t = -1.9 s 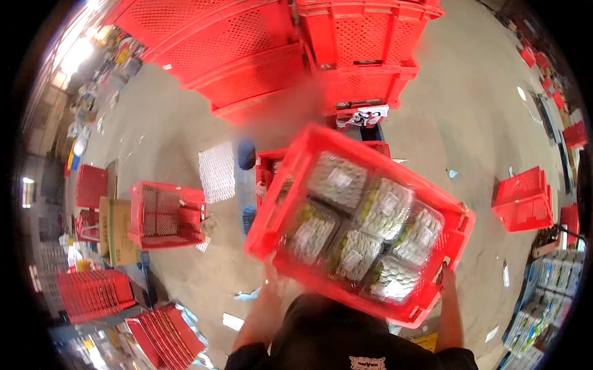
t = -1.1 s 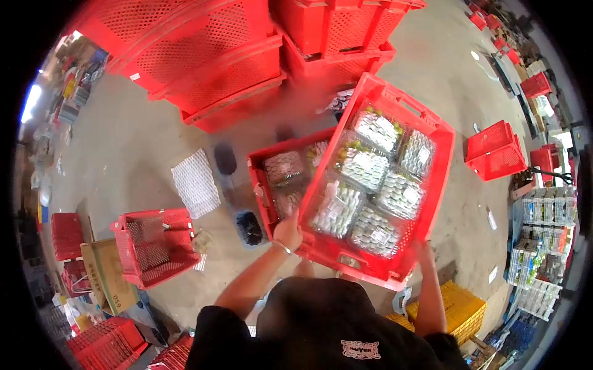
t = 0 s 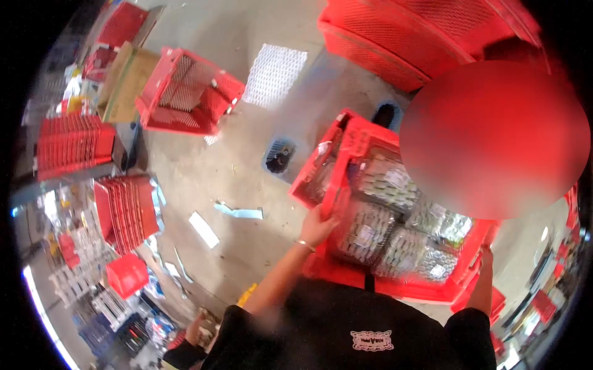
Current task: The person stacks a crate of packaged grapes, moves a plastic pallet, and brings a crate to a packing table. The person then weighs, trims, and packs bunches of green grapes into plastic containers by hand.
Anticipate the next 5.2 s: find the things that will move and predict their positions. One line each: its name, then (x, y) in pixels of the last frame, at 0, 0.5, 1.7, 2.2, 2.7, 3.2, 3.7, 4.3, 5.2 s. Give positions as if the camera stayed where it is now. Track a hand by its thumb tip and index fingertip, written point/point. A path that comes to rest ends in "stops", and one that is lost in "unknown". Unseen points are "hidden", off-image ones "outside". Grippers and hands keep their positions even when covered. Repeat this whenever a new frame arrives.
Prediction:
red crate of six grape packs: (403, 220) (407, 205) (476, 226) (443, 211) (458, 230) (466, 172) (451, 105) (454, 92) (516, 222)
left hand: (336, 215)/(332, 209) (336, 173)/(332, 166) (329, 152)/(316, 145) (311, 194)/(296, 207) (300, 200)/(284, 209) (275, 156)/(261, 167) (288, 54)/(264, 68) (307, 52)/(287, 68) (451, 301)/(452, 291)
right hand: (481, 246)/(480, 244) (482, 256)/(481, 254) (478, 260)/(485, 259) (458, 274)/(450, 278) (470, 271)/(462, 273) (487, 213)/(477, 219) (477, 193)/(470, 202) (501, 169)/(492, 182) (430, 349)/(429, 346)

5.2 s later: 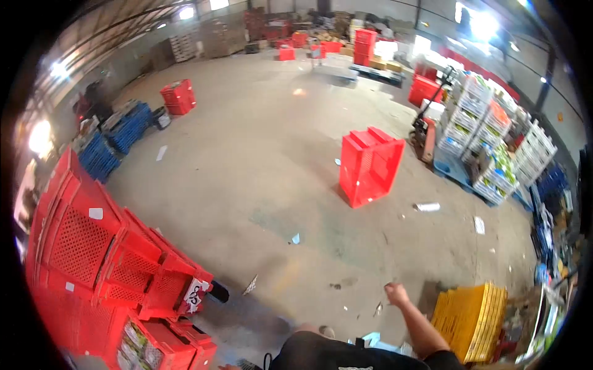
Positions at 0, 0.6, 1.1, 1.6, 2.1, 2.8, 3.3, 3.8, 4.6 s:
left hand: (273, 327)/(267, 324) (315, 203)/(312, 201) (258, 203)/(253, 210) (217, 139)/(215, 142) (180, 161)/(180, 167) (147, 108)/(146, 109) (136, 139)/(136, 142) (124, 113)/(123, 113) (108, 139)/(105, 141)
right hand: (384, 289)/(386, 287) (357, 220)/(357, 224) (328, 131)/(328, 133) (283, 123)/(285, 126) (221, 108)/(222, 109) (195, 115)/(197, 116) (151, 106)/(151, 107) (160, 111)/(162, 111) (152, 103)/(153, 102)

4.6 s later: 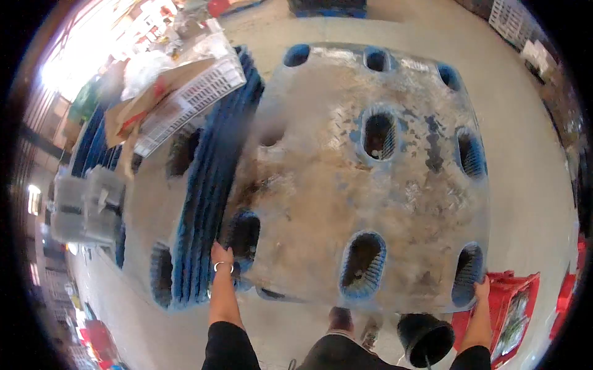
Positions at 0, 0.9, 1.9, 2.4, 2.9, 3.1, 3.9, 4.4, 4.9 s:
dirty blue plastic pallet: (371, 162) (398, 220) outside outside outside outside outside outside outside
left hand: (230, 248)/(216, 240) (230, 317)/(216, 312) outside outside outside outside unknown
right hand: (478, 283)/(485, 274) (504, 307)/(515, 300) outside unknown

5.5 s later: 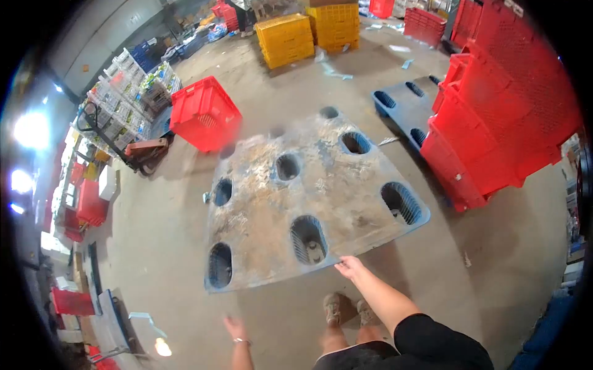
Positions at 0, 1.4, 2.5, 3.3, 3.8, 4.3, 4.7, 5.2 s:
dirty blue plastic pallet: (295, 190) (265, 124) stops
empty red crate: (204, 114) (204, 114) (218, 112) (210, 90) (235, 21) (273, 14) (277, 8) (280, 6)
left hand: (241, 321)/(228, 316) (173, 248)/(176, 250) (123, 138)/(122, 140) (153, 94)/(153, 97) (184, 38)/(185, 38) (185, 44)/(184, 46) (207, 33)/(206, 35) outside
right hand: (341, 256)/(340, 255) (291, 208)/(298, 208) (194, 89)/(196, 89) (202, 65)/(202, 65) (204, 13)/(202, 14) (244, 15)/(243, 15) (248, 8)/(247, 10) outside

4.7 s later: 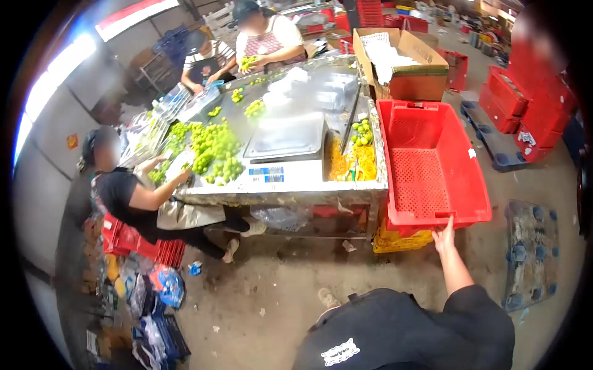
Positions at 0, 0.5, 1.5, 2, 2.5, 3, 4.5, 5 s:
clear clamshell container with grapes and foam liner: (258, 106) (258, 106) (267, 116) (271, 130) (305, 145) stops
scissors with yellow and green handles: hidden (360, 175) (360, 175) (360, 175) (360, 175) (360, 175) (365, 168) (306, 127)
small bunch of green grapes: hidden (233, 166) (233, 166) (233, 166) (233, 166) (233, 166) (236, 158) (262, 113)
left hand: (290, 350)/(289, 353) (252, 135)/(252, 125) (251, 123)/(249, 123) (256, 136)/(257, 136) (204, 153)/(209, 153) (241, 163)/(254, 170) (229, 161)/(230, 162) (258, 118)/(261, 116)
right hand: (452, 215)/(445, 222) (363, 158)/(365, 150) (303, 113)/(303, 111) (293, 95)/(289, 101) (372, 130)/(370, 133) (329, 142)/(325, 148) (353, 158)/(357, 157) (301, 112)/(294, 121)

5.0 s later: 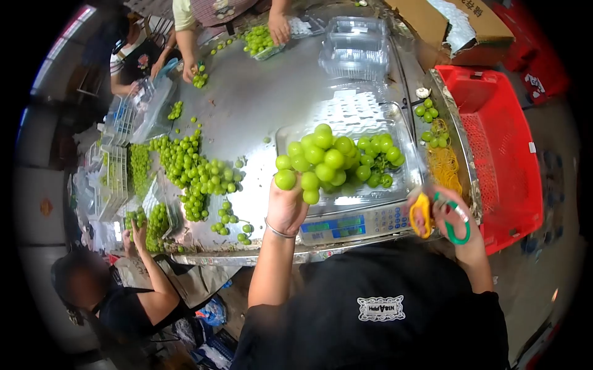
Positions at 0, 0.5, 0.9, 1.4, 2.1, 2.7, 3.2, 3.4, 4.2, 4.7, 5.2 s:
clear clamshell container with grapes and foam liner: (361, 153) (361, 153) (361, 153) (361, 153) (361, 153) (361, 153) (365, 155) (357, 158) (354, 168) (351, 195) (363, 199)
scissors with yellow and green handles: (434, 205) (394, 189) (393, 178) (402, 172) (448, 180) (441, 191) stops
small bunch of green grapes: (315, 162) (343, 146) (351, 150) (348, 151) (260, 176) (257, 233) (249, 225) stops
left hand: (304, 174)/(304, 158) (328, 151)/(331, 140) (333, 155)/(335, 147) (334, 149)/(334, 142) (256, 179)/(256, 174) (252, 236)/(249, 234) (346, 151)/(351, 132) (262, 149)/(288, 138) (303, 197)/(302, 189) (297, 157)/(303, 158) (316, 147)/(321, 147)
right hand: (441, 193)/(416, 197) (392, 185)/(380, 209) (383, 157)/(376, 194) (392, 153)/(392, 194) (446, 173)/(431, 185) (446, 197)/(450, 185) (404, 88)/(405, 82) (414, 71)/(384, 79) (404, 191)/(402, 200) (452, 167)/(452, 164) (453, 161)/(453, 159)

